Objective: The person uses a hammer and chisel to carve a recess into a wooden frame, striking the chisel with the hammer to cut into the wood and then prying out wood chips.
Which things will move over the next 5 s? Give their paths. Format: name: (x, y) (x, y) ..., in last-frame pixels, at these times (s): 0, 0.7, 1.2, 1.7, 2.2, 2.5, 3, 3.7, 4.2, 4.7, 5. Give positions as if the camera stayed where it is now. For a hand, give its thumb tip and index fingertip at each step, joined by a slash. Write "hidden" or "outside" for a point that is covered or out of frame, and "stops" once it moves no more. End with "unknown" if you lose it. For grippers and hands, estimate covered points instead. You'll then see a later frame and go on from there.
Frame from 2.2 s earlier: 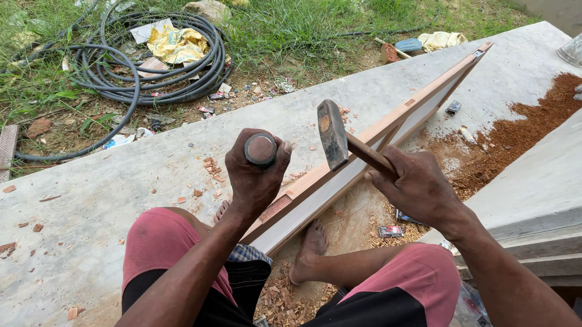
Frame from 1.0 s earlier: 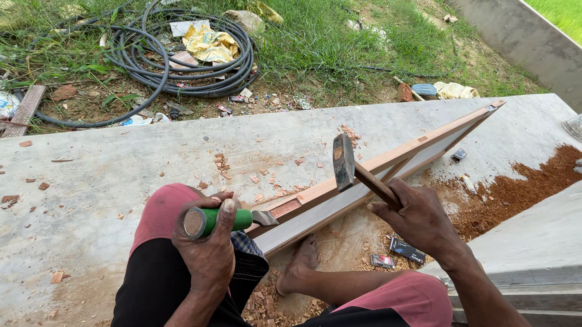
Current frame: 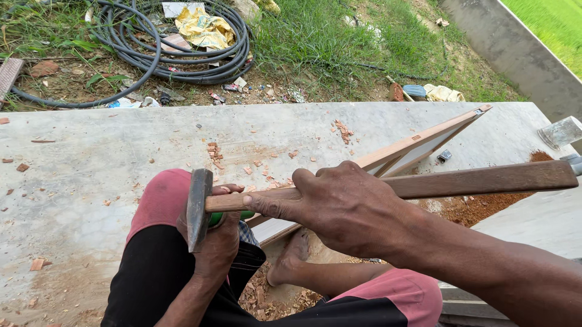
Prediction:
hammer with wooden handle: (332, 194) (343, 202) (325, 191) (301, 209) (341, 211) (342, 199) (317, 206) (349, 200) (278, 205) (352, 200) (333, 170)
chisel with green handle: (235, 215) (244, 202) (239, 215) (224, 238) (240, 211) (239, 204) (227, 211) (239, 200) (227, 194) (250, 196) (250, 208)
left hand: (241, 203)/(229, 192) (251, 197)/(241, 191) (229, 203)/(221, 195) (253, 214)/(232, 205) (248, 203)/(233, 201) (244, 196)/(231, 195) (248, 201)/(229, 200) (246, 194)/(239, 188) (246, 192)/(225, 188) (258, 185)/(244, 184) (247, 193)/(236, 191)
right hand: (293, 220)/(243, 200) (295, 244)/(253, 202) (309, 212)/(278, 161) (304, 243)/(259, 218) (307, 250)/(258, 225) (300, 252)/(258, 219) (287, 273)/(250, 212) (278, 285)/(242, 213) (273, 278)/(225, 205) (275, 271)/(244, 199) (337, 194)/(284, 156)

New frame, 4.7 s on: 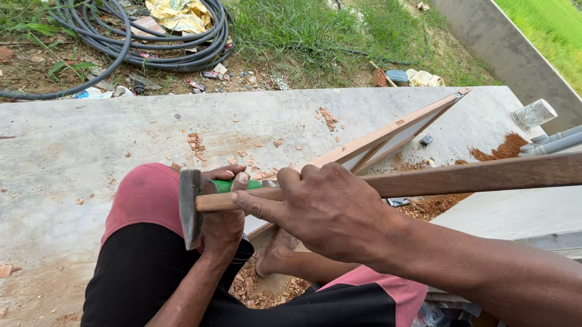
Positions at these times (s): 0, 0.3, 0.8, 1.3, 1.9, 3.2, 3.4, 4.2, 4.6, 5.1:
hammer with wooden handle: (341, 188) (322, 157) (300, 179) (340, 190) (312, 184) (346, 193) (278, 190) (338, 193) (284, 173) (347, 193)
chisel with green handle: (235, 186) (235, 199) (230, 202) (222, 190) (232, 198) (230, 203) (232, 198) (241, 183) (226, 198) (230, 197)
left hand: (243, 175)/(228, 174) (231, 183)/(219, 182) (235, 189)/(212, 178) (243, 174)/(231, 172) (233, 185)/(211, 176) (250, 179)/(236, 175) (255, 187)/(238, 177) (244, 174)/(234, 171) (250, 180)/(231, 174) (246, 174)/(235, 175)
right hand: (262, 263)/(229, 189) (326, 182)/(271, 143) (299, 207)/(252, 177) (276, 263)/(245, 180) (289, 266)/(266, 177) (285, 249)/(253, 179) (281, 267)/(255, 183) (288, 254)/(256, 197) (296, 261)/(276, 173) (282, 264)/(260, 187)

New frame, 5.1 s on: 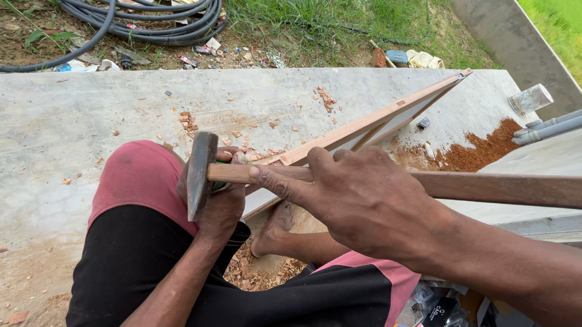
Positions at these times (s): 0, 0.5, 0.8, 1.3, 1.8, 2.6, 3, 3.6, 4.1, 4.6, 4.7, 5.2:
hammer with wooden handle: (350, 180) (345, 173) (348, 175) (293, 166) (353, 167) (370, 166) (431, 210) hidden hidden hidden hidden hidden
chisel with green handle: (224, 181) (219, 173) (233, 169) (214, 189) (239, 173) (261, 160) (266, 136) (285, 183) (323, 248) stops
left hand: (240, 158)/(229, 158) (242, 161)/(227, 158) (239, 162)/(225, 160) (249, 170)/(234, 157) (267, 155)/(247, 146) (270, 138)/(263, 134) (236, 90)/(234, 90) (268, 134)/(271, 137) (281, 226)/(292, 258) (340, 252)/(338, 221) (341, 259)/(341, 234) (339, 258)/(337, 245)
right hand: (280, 254)/(257, 172) (265, 256)/(230, 174) (262, 256)/(235, 172) (279, 255)/(236, 168) (294, 248)/(271, 152) (330, 173)/(298, 133) (421, 226)/(437, 206) (411, 292)/(424, 285) (359, 248)/(358, 242) (335, 251)/(336, 243) (333, 253)/(334, 242) (331, 250)/(331, 237)

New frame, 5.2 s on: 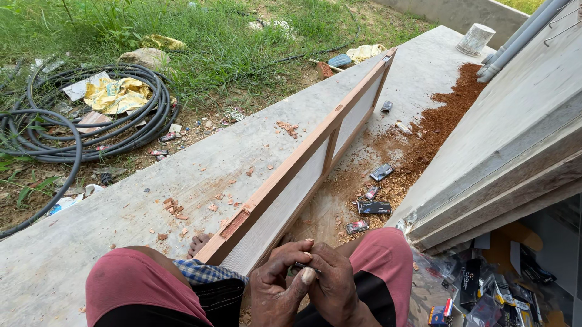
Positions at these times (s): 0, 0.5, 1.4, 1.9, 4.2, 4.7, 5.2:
hammer with wooden handle: hidden hidden hidden hidden hidden (383, 104) (337, 171)
chisel with green handle: (298, 270) (300, 274) (294, 275) (312, 265) (251, 154) (246, 154) (214, 181)
left hand: (313, 271)/(309, 259) (311, 270)/(312, 259) (300, 274)/(280, 234) (266, 279)/(261, 266) (267, 150)/(257, 142) (264, 148)/(254, 141) (232, 168)/(226, 169)
right hand: (300, 267)/(296, 255) (299, 266)/(296, 257) (289, 279)/(289, 260) (326, 262)/(325, 253) unknown

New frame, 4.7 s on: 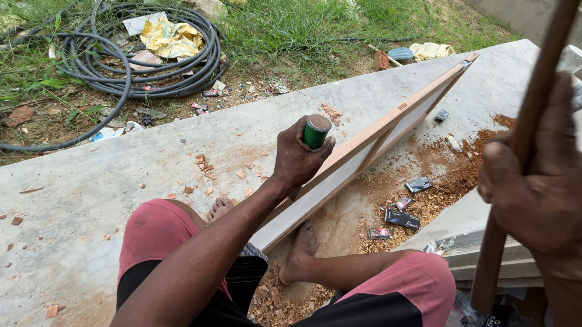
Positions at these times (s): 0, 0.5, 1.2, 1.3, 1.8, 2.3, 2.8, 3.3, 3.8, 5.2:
hammer with wooden handle: (523, 136) (410, 187) (362, 189) (341, 194) (310, 227) (353, 230) (351, 229) (367, 224) (313, 244) (407, 189)
chisel with green handle: (312, 141) (274, 161) (245, 220) (249, 219) (226, 241) (248, 214) (247, 221) (255, 218) (256, 215) (311, 167)
left hand: (334, 139)/(324, 129) (295, 152)/(289, 152) (251, 214)/(238, 209) (257, 213)/(244, 206) (254, 220)/(236, 208) (264, 209)/(249, 204) (260, 212)/(247, 210) (260, 212)/(248, 207) (265, 211)/(254, 208) (346, 142)/(339, 138)
right hand: (497, 152)/(532, 93) (413, 222)/(418, 168) (372, 220)/(371, 173) (362, 224)/(346, 182) (299, 277)/(246, 221) (314, 265)/(263, 224) (296, 294)/(252, 234) (299, 276)/(249, 236) (289, 304)/(245, 256) (403, 202)/(411, 188)

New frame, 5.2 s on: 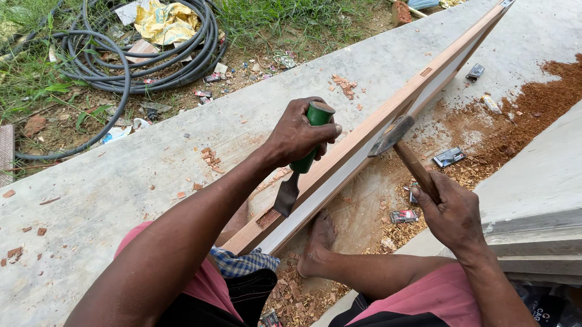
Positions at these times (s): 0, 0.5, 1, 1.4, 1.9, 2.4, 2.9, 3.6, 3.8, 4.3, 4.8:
hammer with wooden handle: (418, 173) (401, 170) (458, 199) (472, 203) (444, 186) (431, 190) (475, 200) (428, 193) (409, 191) (287, 189) (159, 313)
chisel with green handle: (301, 162) (303, 174) (307, 169) (309, 170) (309, 168) (314, 170) (301, 158) (204, 208) (201, 223) (201, 253) (198, 241)
left hand: (338, 129)/(331, 123) (342, 150)/(338, 145) (345, 145)/(343, 138) (344, 146)/(342, 133) (343, 145)/(338, 135) (345, 147)/(341, 134) (334, 128)/(324, 119) (185, 176)/(169, 177) (191, 201)/(175, 199) (198, 237)/(184, 238) (203, 231)/(186, 225)
right hand: (414, 189)/(424, 171) (385, 180)/(373, 128) (441, 188)/(450, 145) (451, 185)/(471, 135) (415, 166)/(419, 116) (397, 180)/(397, 135) (449, 179)/(467, 133) (405, 194)/(412, 144) (391, 200)/(390, 148) (314, 219)/(281, 179) outside/(119, 312)

